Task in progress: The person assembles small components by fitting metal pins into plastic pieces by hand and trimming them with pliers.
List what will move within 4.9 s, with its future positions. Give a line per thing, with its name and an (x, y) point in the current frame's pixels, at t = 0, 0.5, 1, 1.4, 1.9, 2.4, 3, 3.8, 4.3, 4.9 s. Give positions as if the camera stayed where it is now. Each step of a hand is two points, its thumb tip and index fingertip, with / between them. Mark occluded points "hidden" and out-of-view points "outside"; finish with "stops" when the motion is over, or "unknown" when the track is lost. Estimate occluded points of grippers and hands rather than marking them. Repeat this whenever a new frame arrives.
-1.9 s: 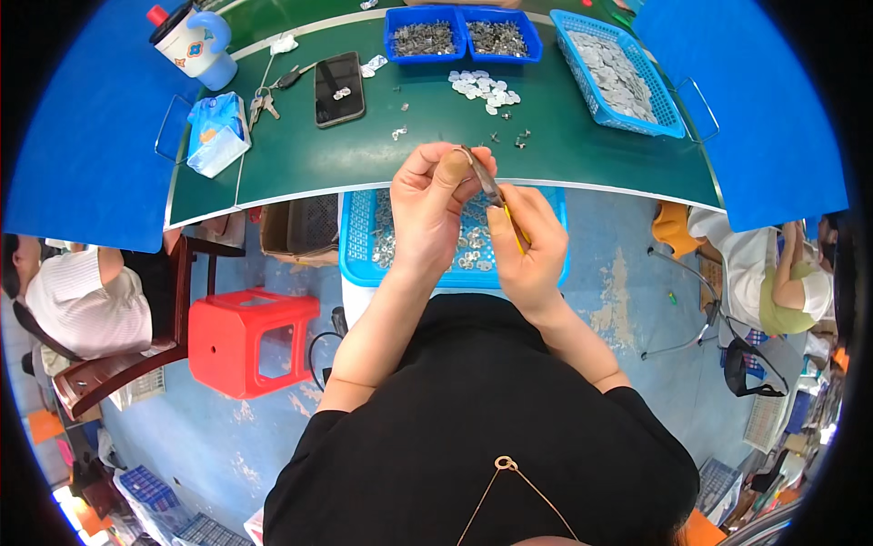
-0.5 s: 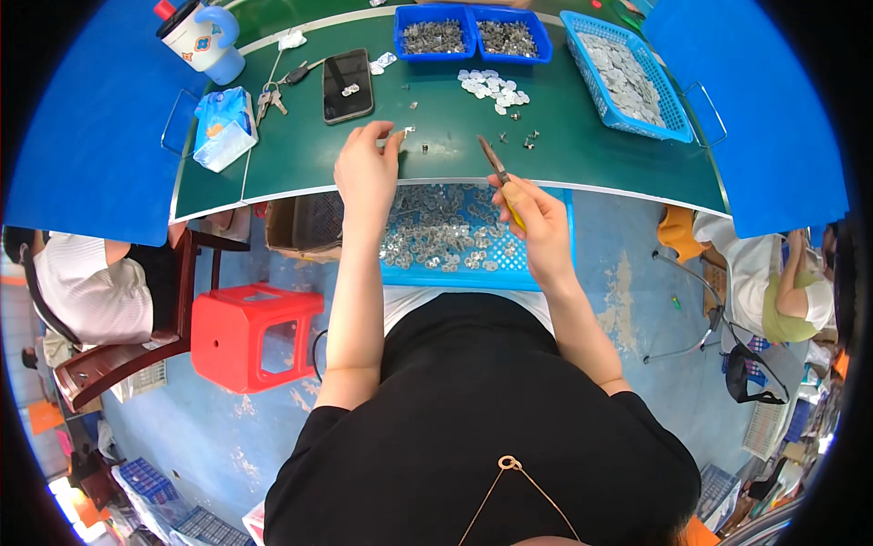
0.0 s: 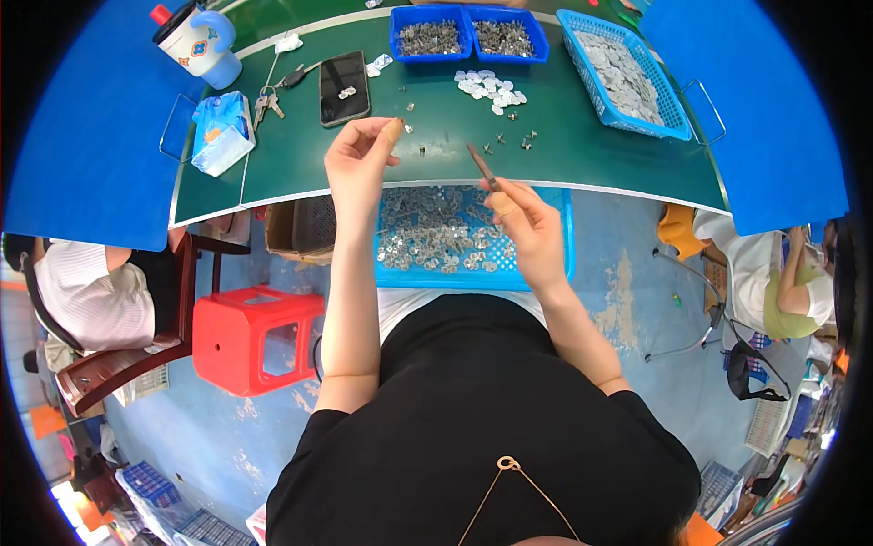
yellow-handled pliers: (494, 186) (483, 194) (484, 196) (482, 195) (488, 200) (483, 215) (495, 185) stops
small metal pin clip: (400, 121) (443, 144) (447, 147) (445, 150) (453, 152) (458, 162) hidden hidden hidden hidden
small metal pin clip: (409, 128) (409, 128) (409, 128) (409, 128) (409, 128) (409, 128) (409, 130) (444, 130) (447, 143) (457, 145)
left hand: (395, 127)/(396, 124) (429, 157)/(428, 140) (441, 171)/(435, 149) (438, 170)/(434, 149) (448, 165)/(449, 151) (439, 164)/(452, 159) (410, 136)/(400, 135) (434, 148)/(431, 126) (444, 164)/(431, 134) (450, 161)/(443, 135)
right hand: (496, 197)/(486, 178) (479, 213)/(474, 181) (483, 212)/(475, 183) (484, 212)/(474, 187) (486, 211)/(481, 188) (502, 209)/(466, 218) (508, 185)/(480, 184) (496, 205)/(491, 168) (492, 213)/(485, 180) (498, 209)/(489, 179)

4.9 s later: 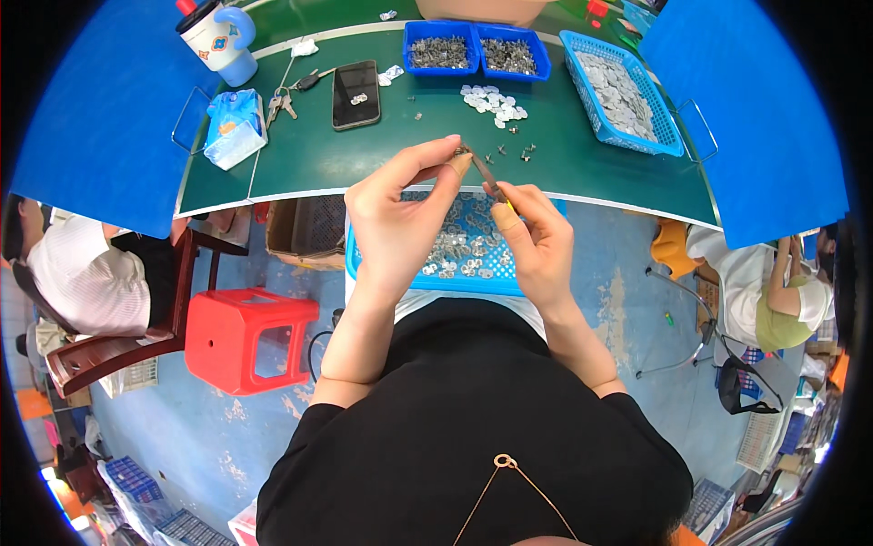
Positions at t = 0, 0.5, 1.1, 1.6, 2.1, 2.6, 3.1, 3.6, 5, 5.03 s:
small metal pin clip: (417, 116) (417, 116) (417, 116) (417, 116) (417, 116) (421, 115) (453, 140) (455, 149) (465, 152) (465, 152)
left hand: (457, 162)/(452, 138) (463, 163)/(457, 139) (468, 160)/(466, 138) (455, 159)/(470, 152) (403, 131)/(399, 124) (420, 116)/(410, 112) (444, 155)/(442, 138) (444, 166)/(445, 144) (447, 147)/(466, 148) (447, 148)/(467, 149)
right hand: (499, 211)/(491, 184) (499, 210)/(492, 185) (504, 211)/(501, 185) (503, 219)/(482, 207) (502, 188)/(480, 178) (521, 189)/(491, 181) (488, 222)/(484, 187) (490, 232)/(485, 192) stops

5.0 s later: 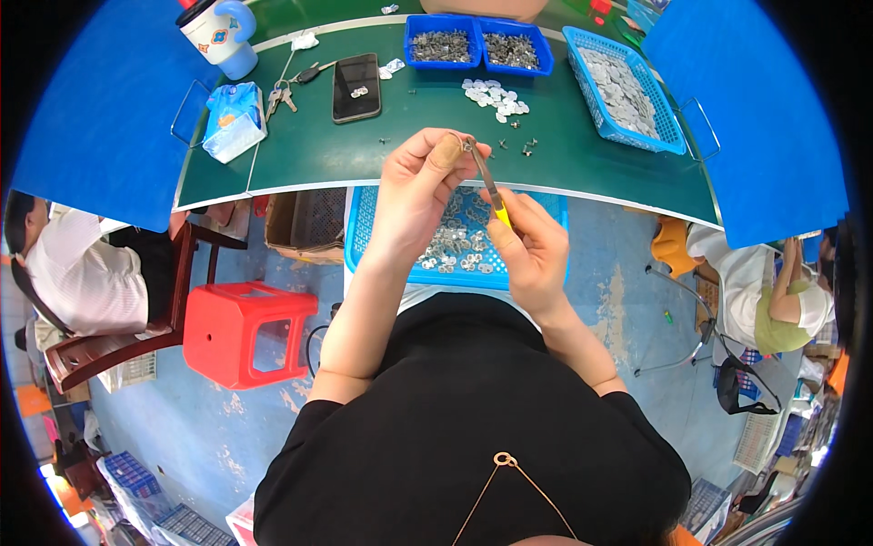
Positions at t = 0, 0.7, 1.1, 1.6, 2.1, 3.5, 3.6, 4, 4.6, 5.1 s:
yellow-handled pliers: (496, 199) (505, 204) (504, 220) (500, 177) (502, 184) (512, 186) (513, 187) (515, 188) (507, 208) (546, 149)
small metal pin clip: (467, 143) (482, 148) (478, 162) hidden hidden hidden hidden hidden hidden hidden
small metal pin clip: (412, 91) (412, 91) (412, 91) (412, 91) (420, 91) (483, 131) (484, 132) (488, 131) (480, 154) hidden
left hand: (448, 139)/(469, 141) (466, 151)/(480, 140) (458, 156)/(476, 158) (414, 109)/(412, 103) (414, 97)/(423, 91) (464, 144)/(466, 131) (463, 144)/(465, 130) (466, 142)/(470, 129) (456, 150)/(468, 141) (414, 109)/(415, 103)
right hand: (494, 224)/(489, 192) (495, 228)/(506, 188) (514, 232)/(477, 221) (510, 186)/(482, 180) (509, 199)/(483, 185) (505, 212)/(507, 176) (504, 213)/(506, 176) (505, 211)/(509, 178) (510, 224)/(490, 203) (536, 168)/(546, 148)

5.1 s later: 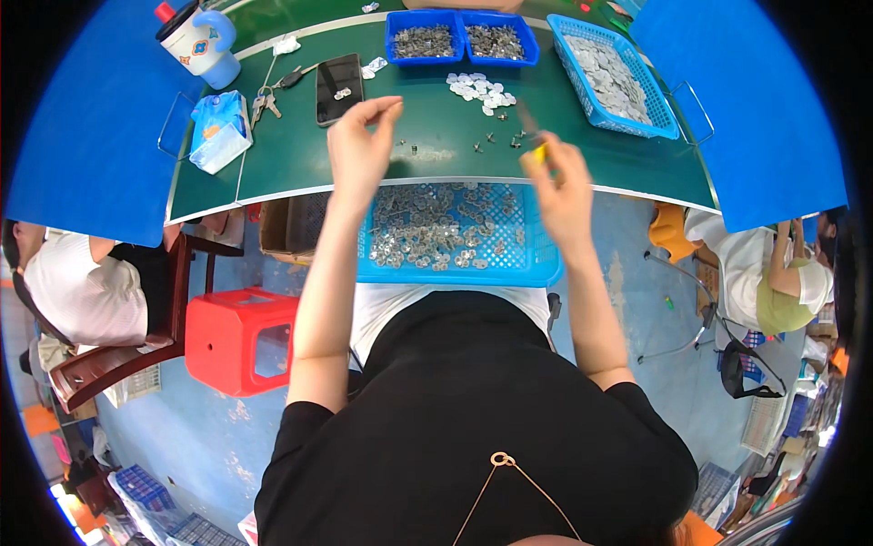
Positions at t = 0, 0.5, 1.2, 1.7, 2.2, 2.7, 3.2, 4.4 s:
yellow-handled pliers: (536, 142) (571, 135) stops
flat white plastic piece: hidden (494, 93) (429, 132) (366, 161) (392, 166) (398, 163) stops
small metal pin clip: hidden hidden hidden (415, 155) (414, 154) (400, 169) (402, 169) (408, 178)
left hand: (399, 107)/(400, 102) (491, 106)/(489, 99) (418, 134)/(415, 127) (358, 170)/(355, 158) (386, 179)/(380, 163) (395, 178)/(389, 161) stops
right hand: (527, 162)/(536, 140) (565, 144)/(577, 127) (481, 170)/(480, 154) (424, 161)/(416, 146) (425, 158)/(416, 150) (408, 173)/(402, 153) (408, 172)/(410, 150) (418, 177)/(419, 156)

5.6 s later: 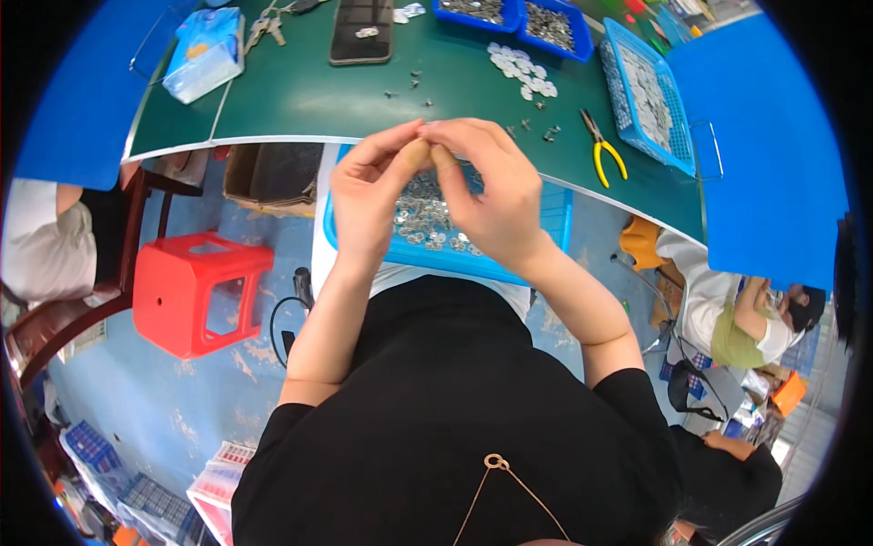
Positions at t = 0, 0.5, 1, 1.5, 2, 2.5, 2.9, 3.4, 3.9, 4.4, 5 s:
yellow-handled pliers: (600, 143) (600, 143) (600, 143) (600, 143) (600, 143) (600, 143) (600, 143) (600, 143) (602, 143) (628, 152) (563, 205)
flat white plastic piece: (424, 131) (437, 146) (444, 147) (466, 155) (467, 153) (466, 151) (465, 154) (460, 157) (446, 156) (459, 160) (479, 193)
small metal pin clip: (510, 131) (510, 131) (497, 160) (470, 159) (471, 157) (469, 157) (466, 159) (461, 160) (450, 160) (462, 163) (481, 196)
left hand: (419, 149)/(419, 126) (423, 151)/(424, 139) (433, 157)/(430, 141) (459, 173)/(451, 159) (461, 173)/(455, 162) (463, 173)/(457, 164) (461, 172)/(455, 165) (455, 171)/(444, 158) (441, 168)/(428, 155) (449, 178)/(438, 159) (469, 208)/(466, 194)
right hand: (446, 149)/(437, 131) (517, 146)/(520, 125) (505, 171)/(507, 155) (491, 157)/(472, 143) (494, 153)/(479, 141) (490, 154)/(476, 146) (483, 153)/(467, 151) (473, 168)/(469, 152) (591, 144)/(609, 132) (622, 159)/(625, 143) (584, 206)/(575, 169)

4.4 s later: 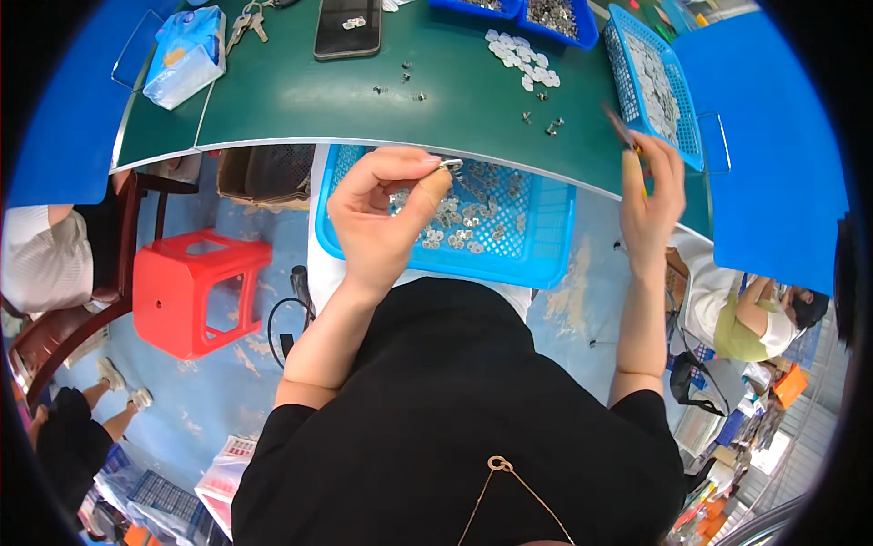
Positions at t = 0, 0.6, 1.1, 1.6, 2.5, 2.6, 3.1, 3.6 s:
yellow-handled pliers: (634, 147) (564, 216) (577, 222) (574, 221) (561, 227) (563, 228) (563, 223) (568, 197)
flat white plastic piece: (450, 164) (471, 202) (467, 207) (472, 203) (474, 204) (475, 203) (474, 197) (485, 197)
small metal pin clip: (453, 168) (474, 205) (470, 212) (474, 207) hidden hidden hidden hidden
left hand: (440, 183)/(427, 164) (461, 217)/(456, 204) (469, 227)/(455, 204) (463, 231)/(453, 206) (463, 227)/(462, 204) (463, 226)/(466, 205) (464, 217)/(466, 189) (480, 211)/(474, 187)
right hand: (628, 155)/(631, 137) (587, 214)/(577, 177) (590, 225)/(597, 198) (593, 217)/(588, 180) (584, 225)/(590, 192) (585, 224)/(590, 193) (591, 218)/(595, 197) (578, 209)/(584, 176)

